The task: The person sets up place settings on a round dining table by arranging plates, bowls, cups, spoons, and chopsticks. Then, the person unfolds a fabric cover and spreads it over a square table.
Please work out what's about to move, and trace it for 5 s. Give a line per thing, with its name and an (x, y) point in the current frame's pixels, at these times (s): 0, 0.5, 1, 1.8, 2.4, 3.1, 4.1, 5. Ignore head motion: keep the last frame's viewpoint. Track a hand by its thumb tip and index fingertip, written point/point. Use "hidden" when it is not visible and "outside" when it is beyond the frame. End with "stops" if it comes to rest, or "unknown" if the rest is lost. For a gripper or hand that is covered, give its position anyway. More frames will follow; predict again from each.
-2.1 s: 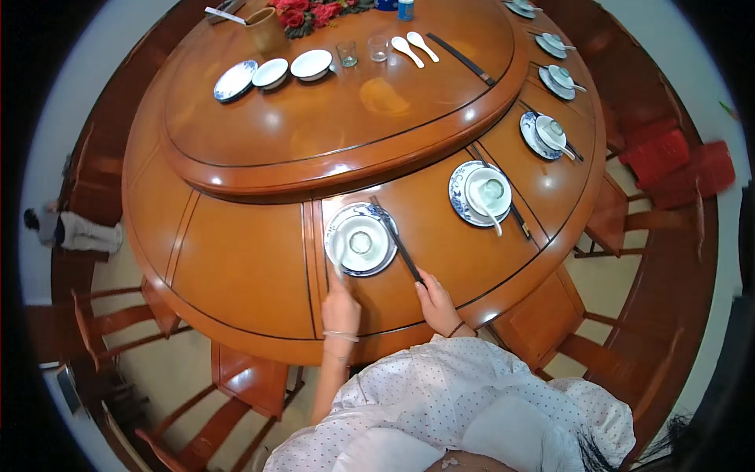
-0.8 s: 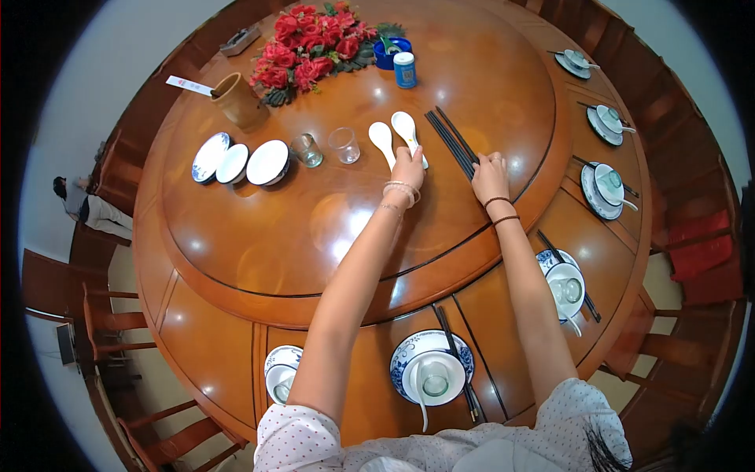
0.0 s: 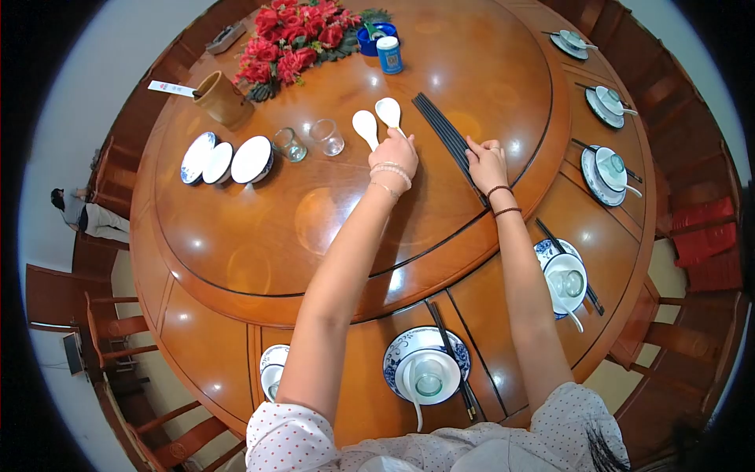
small clear glass: (275, 389) (275, 389) (275, 389) (275, 389) (275, 389) (272, 388) (335, 167) (314, 172)
white bowl with blue rim: (272, 381) (272, 381) (272, 381) (272, 381) (272, 381) (278, 385) (227, 297) (221, 164)
left hand: (413, 136)/(394, 143) (408, 137)/(389, 135) (411, 142)/(395, 135) (384, 151)/(363, 143) (241, 390)/(247, 395) (276, 389)/(280, 378) (222, 305)/(231, 299) (230, 164)/(232, 159)
right hand: (468, 152)/(467, 139) (456, 157)/(469, 140) (452, 167)/(469, 143) (450, 168)/(469, 145) (474, 230)/(497, 206) (279, 397)/(269, 382) (318, 178)/(345, 158) (236, 178)/(254, 149)

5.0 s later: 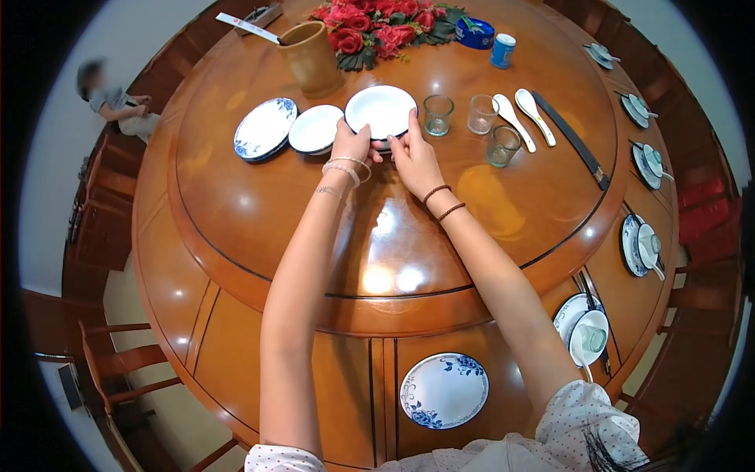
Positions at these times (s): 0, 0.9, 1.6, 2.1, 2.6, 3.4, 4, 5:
white bowl with blue rim: (381, 114) (409, 116) stops
blue floral plate: (444, 391) (444, 391) (433, 409) (335, 382) (264, 157) (279, 136) (292, 137) (292, 137)
round wooden turntable: (395, 130) (393, 115) stops
left hand: (369, 123)/(359, 121) (390, 319)/(384, 301) (412, 430)/(403, 417) (323, 413)/(316, 401) (241, 186)/(242, 182) (256, 152)/(257, 150) (290, 254)/(275, 235) (544, 394)/(535, 382)
right hand: (390, 140)/(416, 108) (445, 307)/(448, 274) unknown

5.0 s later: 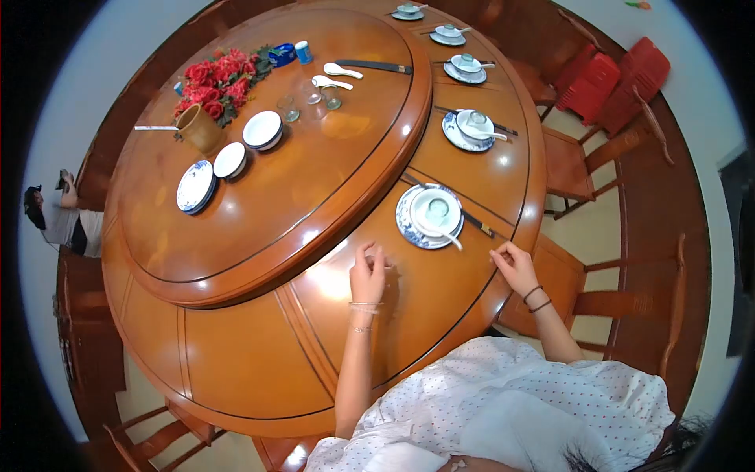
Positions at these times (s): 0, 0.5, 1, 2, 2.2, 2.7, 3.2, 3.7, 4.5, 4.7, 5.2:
white ceramic spoon: (442, 232) (434, 226) (413, 214) (341, 60) (331, 67) (330, 70) stops
pair of black chopsticks: (458, 211) (432, 201) (470, 173) (363, 54) (360, 61) (365, 63) (365, 63) (366, 60) (375, 56) stops
small clear glass: (436, 210) (436, 210) (436, 210) (436, 210) (436, 210) (436, 210) (436, 210) (436, 210) (436, 210) (436, 209) (401, 165)
left hand: (379, 251)/(376, 249) (450, 229)/(418, 232) (429, 241)/(416, 230) (356, 68)/(350, 75) (346, 73)/(339, 80) (342, 76)/(335, 83) (346, 72)/(333, 84) (345, 77)/(333, 86) (428, 220)/(419, 236) (418, 223)/(409, 235) (427, 222)/(415, 225)
right hand: (490, 257)/(496, 261) (462, 218)/(458, 196) (501, 190)/(497, 183) (382, 57)/(379, 53) (378, 62)/(375, 58) (379, 62)/(374, 59) (378, 61)/(374, 59) (381, 71)/(377, 58) (423, 127)/(411, 122) (450, 204)/(428, 195) (410, 157)/(406, 151)

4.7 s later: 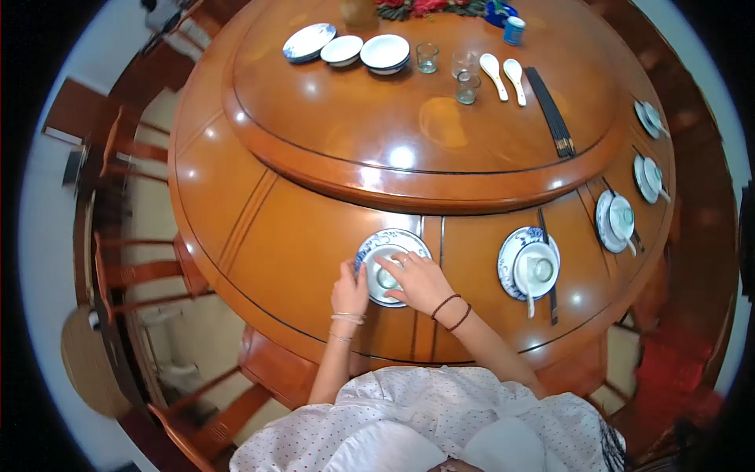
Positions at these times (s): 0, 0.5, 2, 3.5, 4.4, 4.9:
small clear glass: (467, 88) (467, 88) (467, 88) (476, 91) (525, 84) (525, 84)
small clear glass: (388, 276) (409, 216) (495, 81) stops
white bowl with blue rim: (388, 273) (396, 273) (389, 49) (448, 49) stops
left hand: (363, 265)/(352, 261) (374, 272)/(373, 261) (371, 52)/(368, 54) (327, 266)/(330, 260) (333, 266)/(338, 261) (354, 280)/(354, 257)
right hand: (389, 291)/(383, 262) (400, 223)/(414, 214) (381, 90)/(409, 69) (462, 102)/(480, 90) (484, 197)/(491, 187) (413, 297)/(429, 285)

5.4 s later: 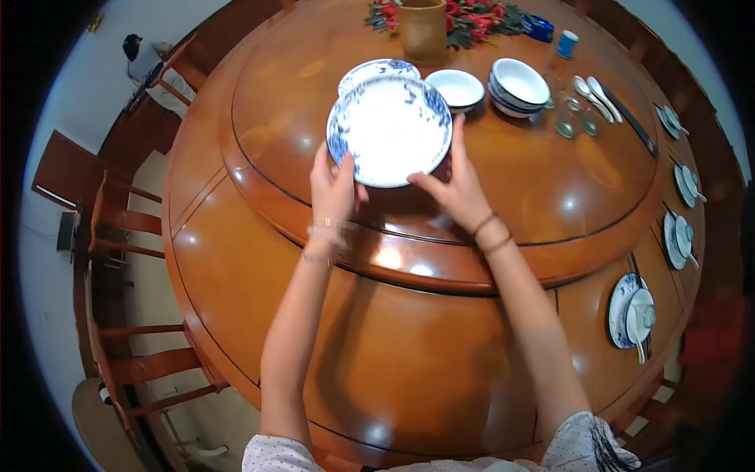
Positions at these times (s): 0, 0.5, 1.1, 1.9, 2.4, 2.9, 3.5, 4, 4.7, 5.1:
blue floral plate: (389, 131) (371, 86) (378, 81) (400, 84) stops
white ceramic spoon: (637, 340) (637, 340) (637, 340) (637, 340) (637, 340) (637, 340) (642, 328) (697, 198) (605, 74) (595, 75)
pair of black chopsticks: (643, 299) (643, 299) (643, 299) (643, 299) (643, 299) (648, 301) (667, 292) (707, 159) (621, 83) (619, 86)
round wooden turntable: (442, 100) (442, 100) (442, 100) (442, 100) (522, 107) (473, 107) stops
left hand: (350, 153)/(346, 141) (341, 90)/(339, 91) (350, 88)/(342, 101) (383, 180)/(378, 173) (453, 247)/(413, 242) (639, 353)/(621, 342) (649, 348)/(637, 335) (706, 214)/(704, 220) (619, 91)/(610, 91) (609, 87)/(601, 91)
right hand: (410, 177)/(457, 121) (370, 114)/(413, 79) (384, 109)/(421, 82) (440, 174)/(443, 174) (628, 344)/(619, 320) (649, 334)/(655, 312) (667, 325)/(668, 307) (717, 186)/(712, 172) (635, 99)/(630, 92) (631, 99)/(626, 92)

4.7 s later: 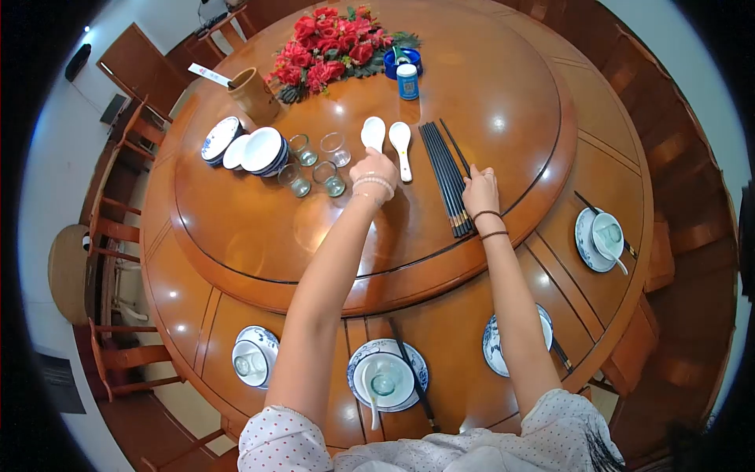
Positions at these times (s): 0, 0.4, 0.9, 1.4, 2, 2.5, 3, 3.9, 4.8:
white ceramic spoon: (374, 136) (375, 136) (373, 140) (371, 144) (369, 154) stops
pair of black chopsticks: (458, 150) (454, 154) (453, 156) (453, 160) (447, 165) (453, 180) stops
small clear glass: (245, 366) (245, 366) (245, 366) (245, 366) (245, 366) (245, 366) (242, 366) (268, 282) (302, 217)
white bowl with blue rim: (250, 362) (250, 362) (250, 362) (250, 362) (250, 362) (250, 362) (251, 365) (235, 346) (208, 269)
left hand: (384, 160)/(368, 160) (386, 153)/(370, 157) (385, 153)/(367, 160) (383, 168)/(365, 166) (376, 236)/(350, 222) (257, 417)/(252, 410) (242, 372)/(245, 367) (228, 348)/(235, 340) (201, 275)/(209, 270)
right hand: (468, 177)/(473, 167) (462, 177)/(467, 166) (459, 176)/(465, 166) (443, 193)/(463, 170) (450, 195)/(459, 177) (383, 370)/(394, 336) (248, 388)/(227, 368) (253, 291)/(275, 271) (219, 284)/(229, 259)

